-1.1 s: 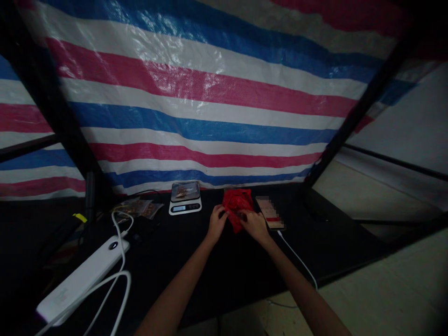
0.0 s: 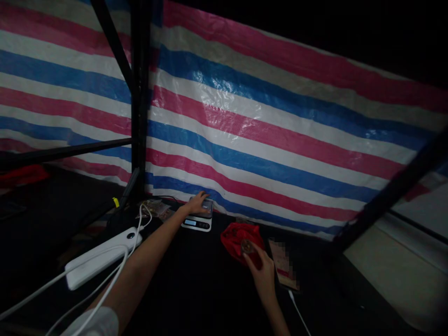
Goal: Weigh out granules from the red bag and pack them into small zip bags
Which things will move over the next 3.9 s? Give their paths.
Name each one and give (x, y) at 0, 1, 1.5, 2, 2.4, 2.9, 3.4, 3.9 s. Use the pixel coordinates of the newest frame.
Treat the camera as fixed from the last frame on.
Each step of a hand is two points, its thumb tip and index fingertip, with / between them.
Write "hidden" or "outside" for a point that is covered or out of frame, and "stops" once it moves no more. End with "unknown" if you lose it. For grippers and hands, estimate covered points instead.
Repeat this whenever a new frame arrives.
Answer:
small clear measuring cup: (247, 247) (237, 202) (235, 218) (235, 228) (230, 225) (228, 226) (196, 256) (196, 258)
small zip bag of granules: (204, 204) (218, 213) (220, 226) (223, 231) (223, 234) (217, 227) (205, 207) (204, 206)
left hand: (209, 212)/(210, 196) (221, 203)/(221, 202) (226, 228)/(222, 218) (229, 236)/(223, 219) (231, 242)/(225, 221) (222, 224)/(216, 211) (211, 211)/(212, 200) (174, 208)/(176, 205)
right hand: (247, 255)/(249, 243) (236, 205)/(237, 198) (235, 223)/(235, 214) (237, 231)/(235, 223) (231, 231)/(228, 228) (228, 232)/(228, 221) (199, 268)/(199, 253) (205, 258)/(206, 244)

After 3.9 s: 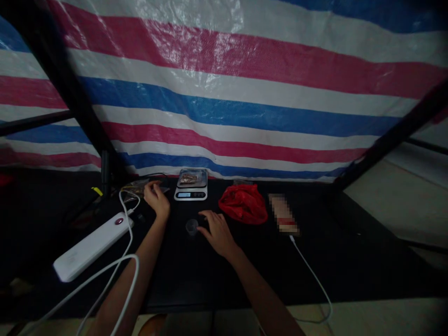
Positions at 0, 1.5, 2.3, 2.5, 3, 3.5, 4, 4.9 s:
small zip bag of granules: (191, 178) (184, 180) (201, 209) (200, 212) (200, 207) stops
left hand: (154, 187)/(157, 183) (168, 182)/(173, 181) (198, 199)/(201, 200) (198, 196)/(201, 199) (196, 193)/(198, 196) (196, 191)/(198, 194) (195, 192)/(198, 195) (201, 193)/(201, 194)
right hand: (198, 229)/(198, 216) (197, 179)/(197, 182) (211, 201)/(211, 197) (212, 199)/(214, 198) (210, 198)/(214, 195) (211, 197)/(209, 198) stops

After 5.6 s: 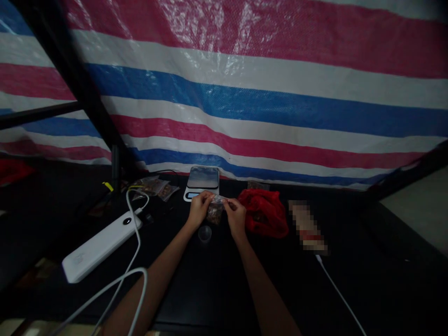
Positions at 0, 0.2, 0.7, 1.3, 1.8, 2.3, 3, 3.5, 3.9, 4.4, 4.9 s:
red plastic bag of granules: (265, 212) (265, 212) (265, 212) (265, 212) (265, 212) (265, 212) (265, 212) (265, 212) (265, 212) (265, 212) (259, 223)
small zip bag of granules: (216, 210) (214, 210) (215, 211) (214, 214) (213, 215) (218, 214) (160, 187) (154, 189) stops
left hand: (214, 196)/(215, 198) (213, 196)/(214, 198) (215, 197)/(216, 199) (217, 200)/(218, 202) (217, 201)/(218, 204) (215, 199)/(218, 206) (161, 174)/(163, 170) (180, 193)/(182, 186) (177, 191)/(184, 190) (178, 189)/(184, 188) (178, 196)/(184, 194)
right hand: (224, 201)/(222, 202) (224, 200)/(222, 201) (222, 201)/(220, 201) (222, 202)/(219, 204) (221, 203)/(218, 204) (228, 202)/(222, 204) (233, 205)/(223, 203) (224, 209)/(218, 199) (223, 212)/(213, 197) (245, 217)/(236, 207) (254, 244)/(249, 241)

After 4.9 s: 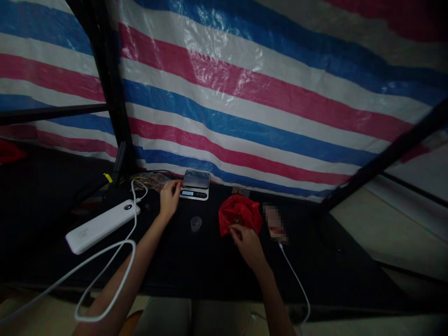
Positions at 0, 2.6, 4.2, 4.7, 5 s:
red plastic bag of granules: (240, 216) (242, 226) (241, 232) stops
empty clear zip bag: (241, 191) (241, 191) hidden (236, 184) (240, 195)
left hand: (181, 186)/(185, 187) (227, 231)/(234, 219) (178, 187)/(182, 186) (232, 177)/(234, 188) (244, 189)/(242, 194)
right hand: (235, 227)/(231, 227) (254, 232)/(247, 215) unknown

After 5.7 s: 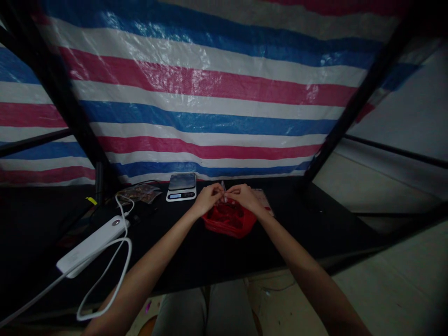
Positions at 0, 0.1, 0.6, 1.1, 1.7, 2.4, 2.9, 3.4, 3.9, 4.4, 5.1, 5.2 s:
empty clear zip bag: (223, 191) (224, 192) (227, 189) (227, 193) (230, 203) (230, 201) (228, 203) (228, 203) (227, 195) (217, 195) (204, 188) (204, 189)
left hand: (224, 193)/(224, 195) (224, 193)/(224, 195) (226, 194)/(222, 200) (222, 192)/(230, 205) (229, 201)/(229, 192) (227, 202)/(226, 202) (229, 206)/(228, 199) (227, 205)/(227, 203) (225, 202)/(223, 204) (213, 194)/(214, 196) (202, 197)/(202, 197) (202, 198)/(201, 198)
right hand: (226, 194)/(225, 193) (227, 193)/(225, 195) (231, 187)/(232, 188) (231, 187)/(226, 186) (238, 212)/(232, 195) (235, 206)/(233, 199) (238, 199)/(235, 200) (236, 195)/(236, 195) (233, 197)/(232, 197) (222, 193)/(220, 193) (210, 197)/(210, 199) (211, 197)/(211, 199)

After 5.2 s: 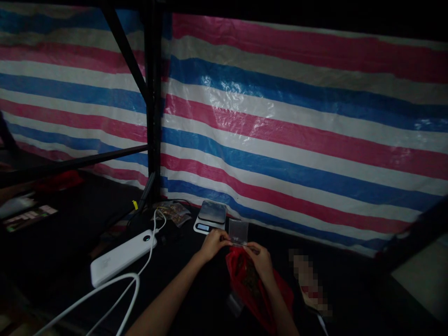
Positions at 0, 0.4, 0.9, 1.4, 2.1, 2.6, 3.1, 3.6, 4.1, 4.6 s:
empty clear zip bag: (238, 232) (241, 230) (240, 231) (241, 231) (241, 237) (241, 239) (239, 248) (245, 233) (266, 243) (265, 245)
small clear zip bag: hidden hidden hidden hidden hidden hidden hidden hidden (177, 211) (196, 212)
left hand: (233, 243)/(231, 242) (232, 239)/(232, 241) (231, 238)/(231, 241) (234, 241)/(233, 242) (237, 247)/(236, 249) (237, 251)/(237, 253) (238, 248)/(236, 253) (225, 234)/(226, 230) (182, 215)/(183, 214) (192, 212)/(193, 211)
right hand: (244, 246)/(242, 247) (248, 245)/(246, 247) (247, 245)/(246, 248) (245, 245)/(244, 246) (242, 249)/(240, 250) (242, 252)/(239, 252) (245, 248)/(243, 248) (256, 244)/(257, 237) (274, 247)/(275, 248) (269, 245)/(264, 242)

